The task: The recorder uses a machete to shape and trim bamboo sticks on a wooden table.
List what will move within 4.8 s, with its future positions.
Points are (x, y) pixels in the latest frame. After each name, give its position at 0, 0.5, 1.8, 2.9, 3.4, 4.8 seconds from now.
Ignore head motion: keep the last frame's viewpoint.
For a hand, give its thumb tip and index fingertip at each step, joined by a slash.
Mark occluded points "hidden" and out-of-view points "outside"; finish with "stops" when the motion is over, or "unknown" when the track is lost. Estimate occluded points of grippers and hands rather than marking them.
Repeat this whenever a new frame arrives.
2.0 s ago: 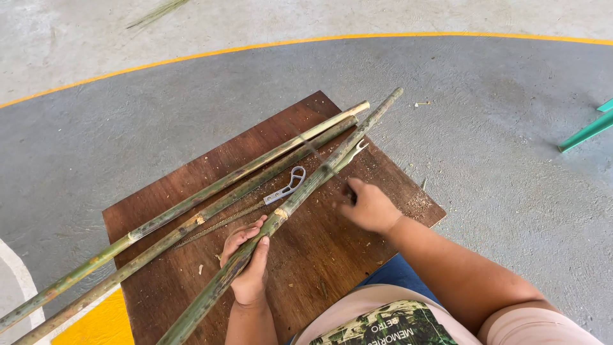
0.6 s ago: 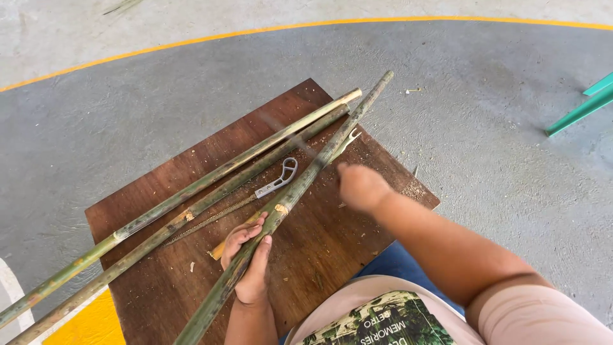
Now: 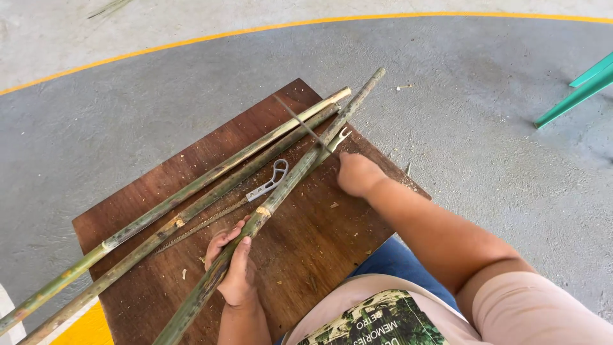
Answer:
long mottled green bamboo stick: (262, 215) (261, 216) (269, 216) (273, 216) (277, 209) (277, 212)
machete with wooden handle: (319, 141) (312, 147) (256, 213) (278, 206) (275, 191) (310, 148)
left hand: (243, 243)/(230, 237) (244, 244)/(230, 240) (259, 243)/(243, 242) (264, 241)/(244, 240) stops
right hand: (342, 173)/(342, 171) (345, 176)/(343, 171) (315, 231)/(315, 223) (319, 235)/(330, 227) (322, 216)/(330, 212) (339, 180)/(342, 179)

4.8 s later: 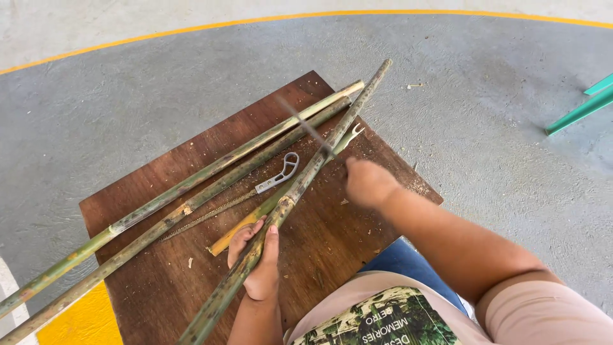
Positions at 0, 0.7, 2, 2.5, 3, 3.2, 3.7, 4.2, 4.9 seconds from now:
machete with wooden handle: (321, 142) (328, 139) (340, 122) (329, 140) (334, 136) (330, 136) (310, 152) (304, 162) (274, 180)
right hand: (348, 176)/(351, 175) (360, 168)/(359, 167) (370, 156)/(367, 152) (365, 166)/(365, 164) (366, 164)/(366, 163) (356, 166)/(360, 164) (347, 181)/(346, 176) (341, 200)/(339, 192) (333, 203)/(329, 197)

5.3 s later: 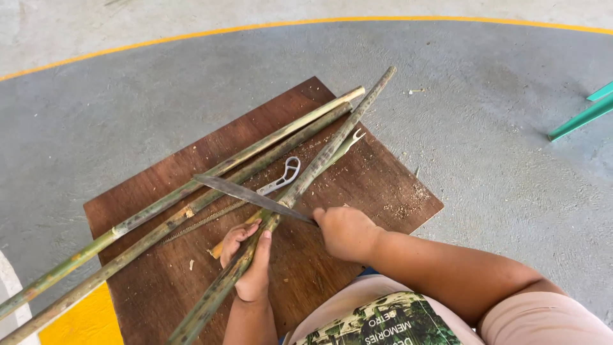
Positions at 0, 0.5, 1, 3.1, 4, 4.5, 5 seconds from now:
long mottled green bamboo stick: (283, 206) (293, 209) (298, 210) (275, 146) hidden hidden (268, 41)
machete with wooden handle: (270, 204) (277, 220) (298, 191) outside (440, 16) (214, 72) (176, 124)
left hand: (269, 234)/(251, 234) (282, 236)/(267, 238) (284, 241)/(268, 246) unknown
right hand: (336, 223)/(331, 215) (337, 242)/(337, 232) (345, 219)/(344, 210) outside/(487, 15) (468, 75)/(467, 89) (417, 110)/(427, 78) (340, 194)/(348, 171)

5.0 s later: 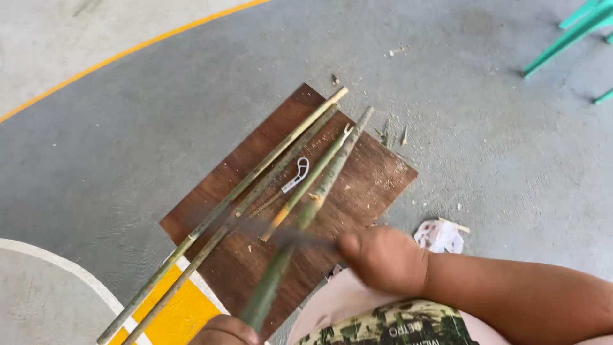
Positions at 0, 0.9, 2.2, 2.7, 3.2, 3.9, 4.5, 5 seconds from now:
long mottled green bamboo stick: (314, 202) (321, 170) (324, 170) (318, 171) (316, 176) (337, 175) (335, 185) (332, 159)
machete with wooden handle: (292, 238) (276, 220) (313, 186) (295, 195) (341, 153) (340, 164) (355, 154) (293, 192)
left hand: outside (244, 325)/(236, 322) (238, 290)/(239, 294) (243, 270)/(228, 284) (214, 300)/(213, 301) (261, 311)/(251, 310) (242, 318)/(234, 316) (228, 277)/(226, 281)
right hand: (347, 254)/(348, 246) (341, 240)/(338, 227) (357, 206)/(360, 201) (348, 225)/(343, 219) (365, 183)/(367, 183) (367, 188)/(370, 187) (375, 191)/(373, 187) (359, 219)/(355, 207)

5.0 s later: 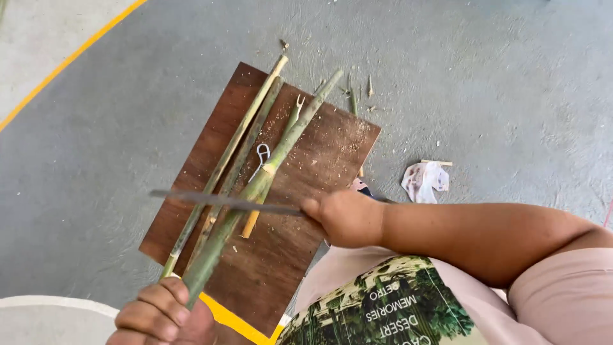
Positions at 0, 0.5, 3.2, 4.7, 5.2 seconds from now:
long mottled green bamboo stick: (268, 172) (289, 187) (291, 188) hidden hidden
machete with wooden handle: (251, 206) (308, 145) (291, 185) (284, 208) (330, 148)
left hand: (177, 339)/(183, 338) outside (216, 309)/(208, 328) unknown
right hand: (325, 214)/(319, 202) (334, 181)/(335, 179) (335, 201)/(322, 193) (345, 217)/(325, 209) (369, 177)/(361, 170)

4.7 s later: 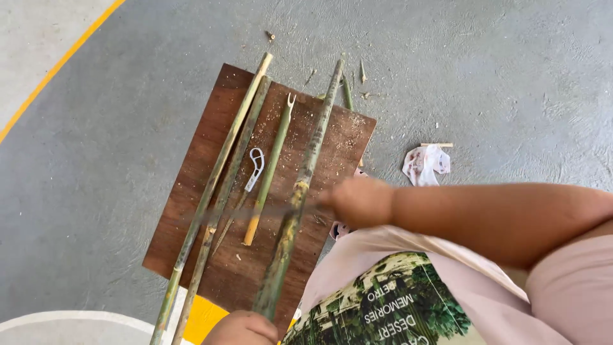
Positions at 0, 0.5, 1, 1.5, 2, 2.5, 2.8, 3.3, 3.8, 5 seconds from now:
long mottled green bamboo stick: hidden hidden (284, 192) (253, 196) (228, 233) (250, 195) (248, 171) (267, 169) (278, 158) (276, 163)
machete with wooden handle: (278, 211) (321, 144) (350, 100) (321, 149) (303, 157) (294, 200) (271, 216) (307, 148) (294, 179) (270, 204)
right hand: (340, 216)/(320, 208) (363, 172)/(356, 164) (372, 130)/(372, 125) (344, 176)/(329, 168) (327, 190)/(317, 170) (328, 197)/(330, 190) (326, 198)/(324, 191) (333, 164)/(336, 164) (340, 183)/(334, 179) (324, 194)/(322, 188)

